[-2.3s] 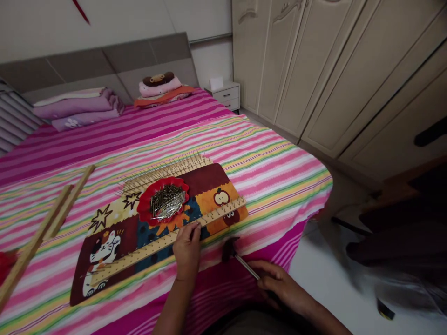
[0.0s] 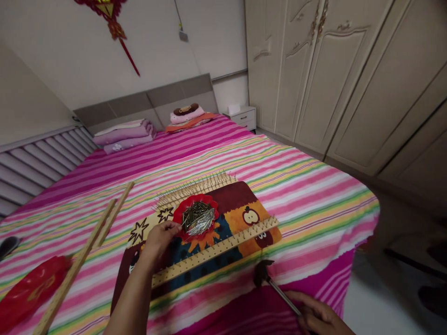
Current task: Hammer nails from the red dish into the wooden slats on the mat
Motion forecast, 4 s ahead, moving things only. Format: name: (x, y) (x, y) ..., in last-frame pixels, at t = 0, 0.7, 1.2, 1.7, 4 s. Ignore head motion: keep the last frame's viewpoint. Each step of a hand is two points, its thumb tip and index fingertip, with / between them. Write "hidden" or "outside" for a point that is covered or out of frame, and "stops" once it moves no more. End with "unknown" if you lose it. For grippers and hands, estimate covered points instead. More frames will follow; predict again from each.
metal nail: (180, 227) (220, 259) (221, 246) (223, 246) hidden
left hand: (185, 227)/(181, 230) (221, 260)/(216, 258) (223, 247)/(220, 246) (225, 245)/(223, 245) (190, 225)/(188, 229)

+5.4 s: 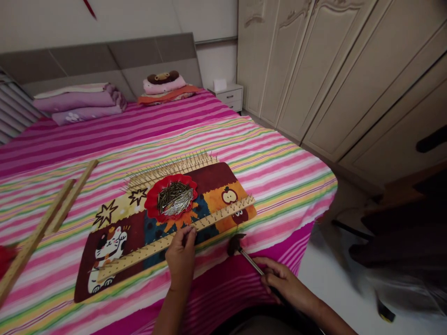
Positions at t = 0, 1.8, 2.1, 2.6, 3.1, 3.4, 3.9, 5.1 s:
claw hammer with steel shaft: (253, 263) hidden hidden (250, 262) (251, 264) (251, 264) (240, 259) (244, 262)
metal nail: hidden hidden hidden (161, 207) (186, 232) (187, 230) (190, 229) hidden
left hand: (193, 229)/(192, 228) (171, 223)/(174, 220) (164, 211)/(169, 211) (162, 208)/(161, 210) (186, 232)/(183, 231) (187, 231)/(186, 229) (190, 233)/(191, 230) (173, 231)/(175, 227)

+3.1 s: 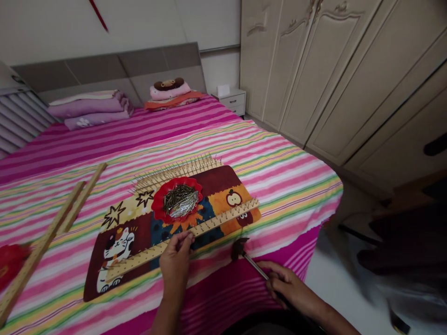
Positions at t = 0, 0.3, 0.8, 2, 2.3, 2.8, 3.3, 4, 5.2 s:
claw hammer with steel shaft: (256, 267) (257, 267) (246, 261) (250, 266) (252, 263) (252, 263) (252, 263) (253, 264) (256, 266)
metal nail: hidden hidden hidden hidden hidden hidden (166, 210) (163, 211) (185, 236)
left hand: (192, 233)/(189, 233) (193, 232)/(191, 231) (196, 235)/(196, 232) (180, 232)/(181, 229) (173, 212)/(178, 212) (175, 212)/(176, 216) (170, 209)/(167, 210) (162, 213)/(163, 209) (185, 237)/(183, 235)
right hand: (267, 280)/(254, 266) (268, 281)/(254, 267) (259, 283)/(244, 257) (262, 282)/(248, 267) (263, 277)/(250, 266) stops

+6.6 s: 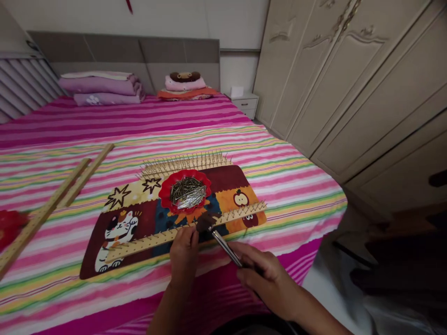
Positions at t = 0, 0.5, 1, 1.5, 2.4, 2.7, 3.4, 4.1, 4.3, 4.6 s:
claw hammer with steel shaft: (228, 249) (226, 247) (252, 269) (252, 267) (253, 268) (254, 268) (214, 245) (250, 270) stops
left hand: (196, 230)/(200, 231) (196, 231)/(199, 232) (175, 210)/(178, 207) (174, 204)/(177, 208) (186, 229)/(184, 227) (187, 231)/(186, 229) (189, 234)/(191, 232) (179, 225)/(179, 222) (179, 203)/(182, 202) (182, 204)/(184, 205)
right hand: (239, 271)/(224, 248) (236, 266)/(222, 242) (261, 283)/(248, 268) (262, 277)/(249, 265) (265, 282)/(251, 265) (264, 282)/(251, 266) (221, 262)/(206, 241) (261, 283)/(247, 268) stops

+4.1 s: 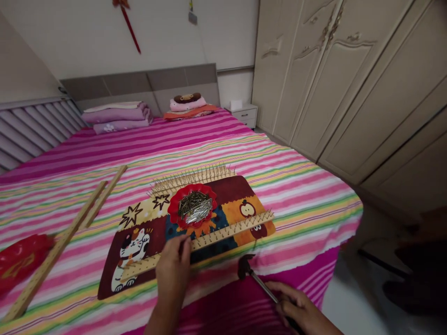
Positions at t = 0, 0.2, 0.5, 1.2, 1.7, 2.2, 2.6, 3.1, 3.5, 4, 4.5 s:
claw hammer with steel shaft: (263, 286) (264, 283) (263, 282) (262, 281) (263, 283) (263, 283) (264, 283) (228, 268) (211, 262) (256, 297) (262, 286)
metal nail: hidden hidden hidden hidden (183, 250) (189, 246) (191, 244) (193, 247) (192, 247) hidden hidden
left hand: (188, 239)/(189, 237) (188, 217)/(190, 216) (191, 218)/(192, 219) (187, 214)/(187, 217) (184, 251)/(181, 250) (189, 247)/(187, 246) (191, 248)/(191, 246) (193, 250)/(193, 247) (192, 251)/(195, 249) (188, 252)/(189, 247) (190, 218)/(193, 219)
right hand: (276, 300)/(260, 284) (276, 296)/(261, 281) (277, 297)/(261, 281) (275, 297)/(260, 282) (276, 298)/(262, 281) (274, 297)/(261, 281) (275, 296)/(263, 282) (238, 290)/(223, 264) (221, 283)/(203, 262) (272, 318)/(253, 294) (273, 298)/(260, 285)

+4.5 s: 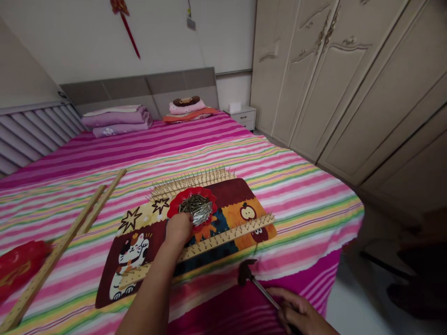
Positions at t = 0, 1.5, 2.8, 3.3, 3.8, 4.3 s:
claw hammer with steel shaft: (264, 291) (265, 292) (246, 296) (257, 294) (266, 293) (263, 293)
left hand: (190, 222)/(193, 223) (185, 256)/(184, 255) (185, 261)/(187, 258) (189, 223)/(194, 224) (187, 219)/(189, 222) (170, 262)/(170, 260)
right hand: (276, 305)/(262, 291) (276, 305)/(264, 292) (265, 322)/(245, 304) unknown

